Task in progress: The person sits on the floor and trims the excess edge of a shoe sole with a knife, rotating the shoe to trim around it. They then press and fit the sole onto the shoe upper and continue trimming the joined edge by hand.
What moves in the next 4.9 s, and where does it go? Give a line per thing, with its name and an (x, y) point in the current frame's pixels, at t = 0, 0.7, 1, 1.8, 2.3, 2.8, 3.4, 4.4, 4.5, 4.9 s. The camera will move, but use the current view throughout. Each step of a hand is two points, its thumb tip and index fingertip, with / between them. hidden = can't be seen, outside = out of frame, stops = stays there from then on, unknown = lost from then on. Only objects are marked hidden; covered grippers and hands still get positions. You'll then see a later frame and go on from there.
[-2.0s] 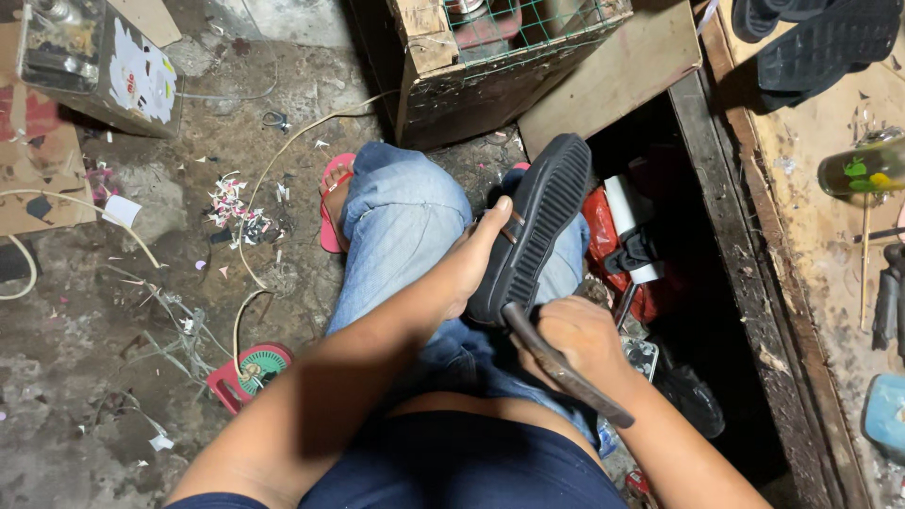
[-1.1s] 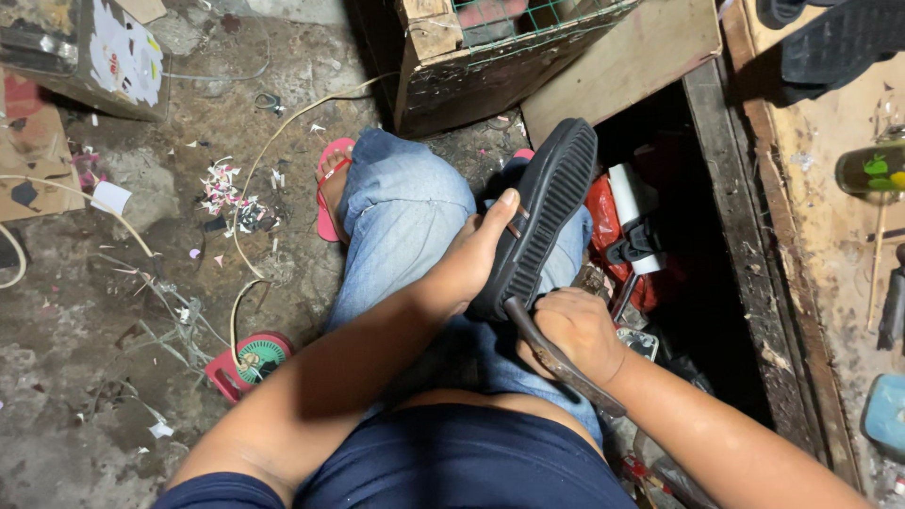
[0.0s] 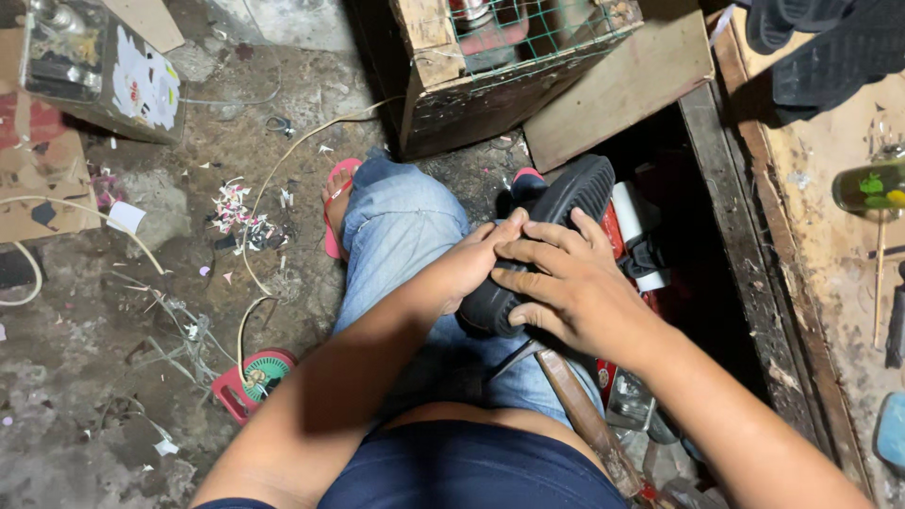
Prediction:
black sandal with ribbed sole: (542, 243) (543, 246) (538, 246) (533, 241) (543, 233) (543, 267) (535, 287) (526, 298) (527, 296) (523, 304)
cobbler's hammer with wooden handle: (566, 387) (566, 387) (566, 387) (581, 373) (563, 359) (529, 375) (572, 417) (572, 417) (572, 417) (540, 371)
left hand: (518, 210)/(538, 230) (528, 222)/(516, 245) (526, 227)/(534, 216) (519, 218)/(539, 229) (527, 221)/(542, 219) (492, 318)/(521, 262) (476, 338)/(483, 275) (472, 341)/(466, 302) (477, 338)/(473, 298) (557, 300)/(549, 273)
right hand: (514, 321)/(499, 274) (501, 328)/(499, 263) (516, 343)/(562, 290) (567, 382)/(581, 337) (505, 332)/(526, 323) (483, 331)/(489, 326) (539, 362)/(554, 335) (493, 323)/(505, 285) (495, 331)/(510, 279) (531, 378)/(577, 341)

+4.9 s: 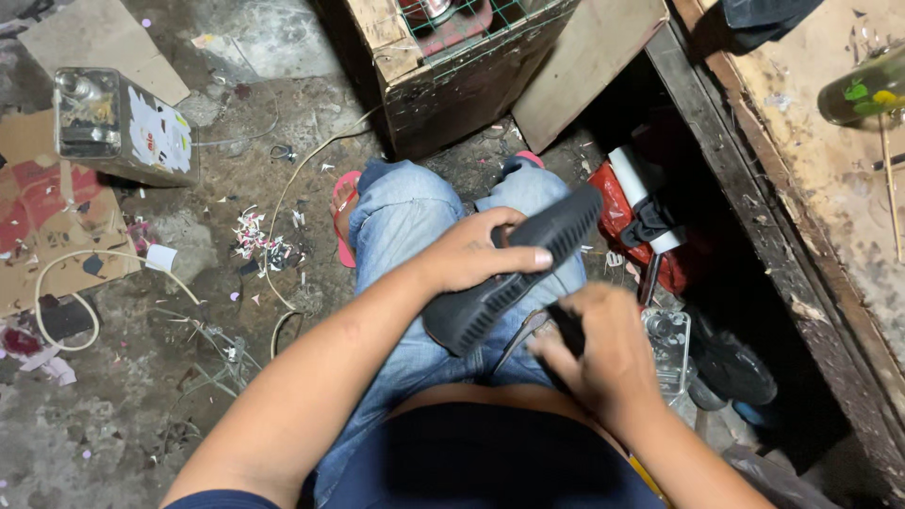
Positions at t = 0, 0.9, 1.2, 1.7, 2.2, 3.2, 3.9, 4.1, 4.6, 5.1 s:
black sandal with ribbed sole: (515, 271) (504, 245) (506, 245) (506, 242) (497, 261) (411, 247) (423, 276) (428, 278) stops
cobbler's hammer with wooden handle: (534, 331) (584, 298) (581, 253) (581, 248) (587, 267) (494, 237) (511, 266) (509, 262) (499, 253) (487, 263)
left hand: (544, 261)/(539, 239) (480, 205)/(501, 219) (486, 209)/(500, 223) (490, 215)/(498, 225) (496, 225)/(503, 219) (427, 194)/(394, 182) (404, 222)/(428, 205) (412, 228)/(448, 216) (412, 210)/(436, 189) (430, 210)/(449, 195)
right hand: (533, 343)/(569, 298) (523, 313)/(550, 296) (526, 292)/(547, 281) (526, 283)/(553, 274) (549, 287)/(562, 275) (463, 288)/(486, 261) (487, 291)/(504, 278) (490, 279)/(506, 270) (477, 276)/(499, 211) (470, 264)/(487, 216)

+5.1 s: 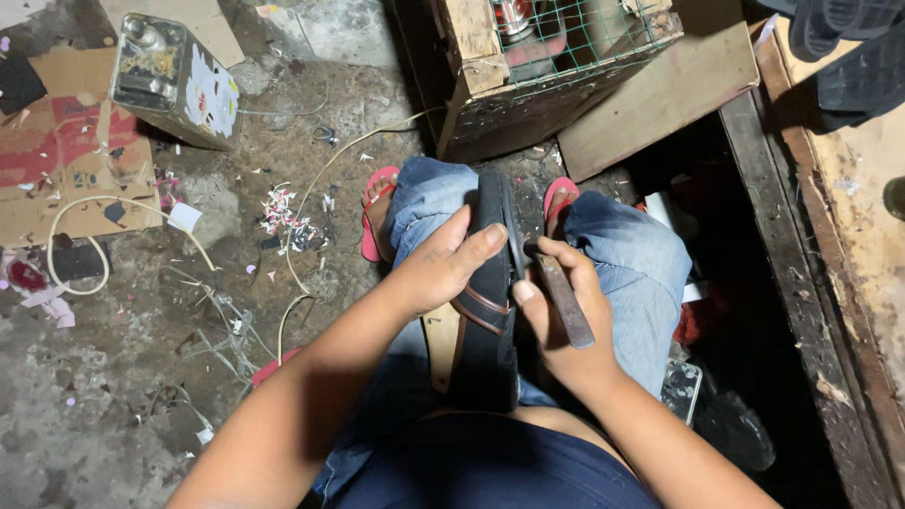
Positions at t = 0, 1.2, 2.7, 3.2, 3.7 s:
black sandal with ribbed sole: (481, 293) (548, 290) (541, 292) stops
cobbler's hammer with wooden handle: (561, 297) (647, 401) stops
left hand: (495, 229)/(508, 215) (542, 321)/(550, 255) (529, 313)/(540, 269) (539, 314)/(541, 278) (537, 318)/(540, 272)
right hand: (522, 287)/(547, 244) (567, 305)/(577, 273) (566, 311)/(596, 288) (581, 318)/(594, 294) (584, 320)/(595, 286)

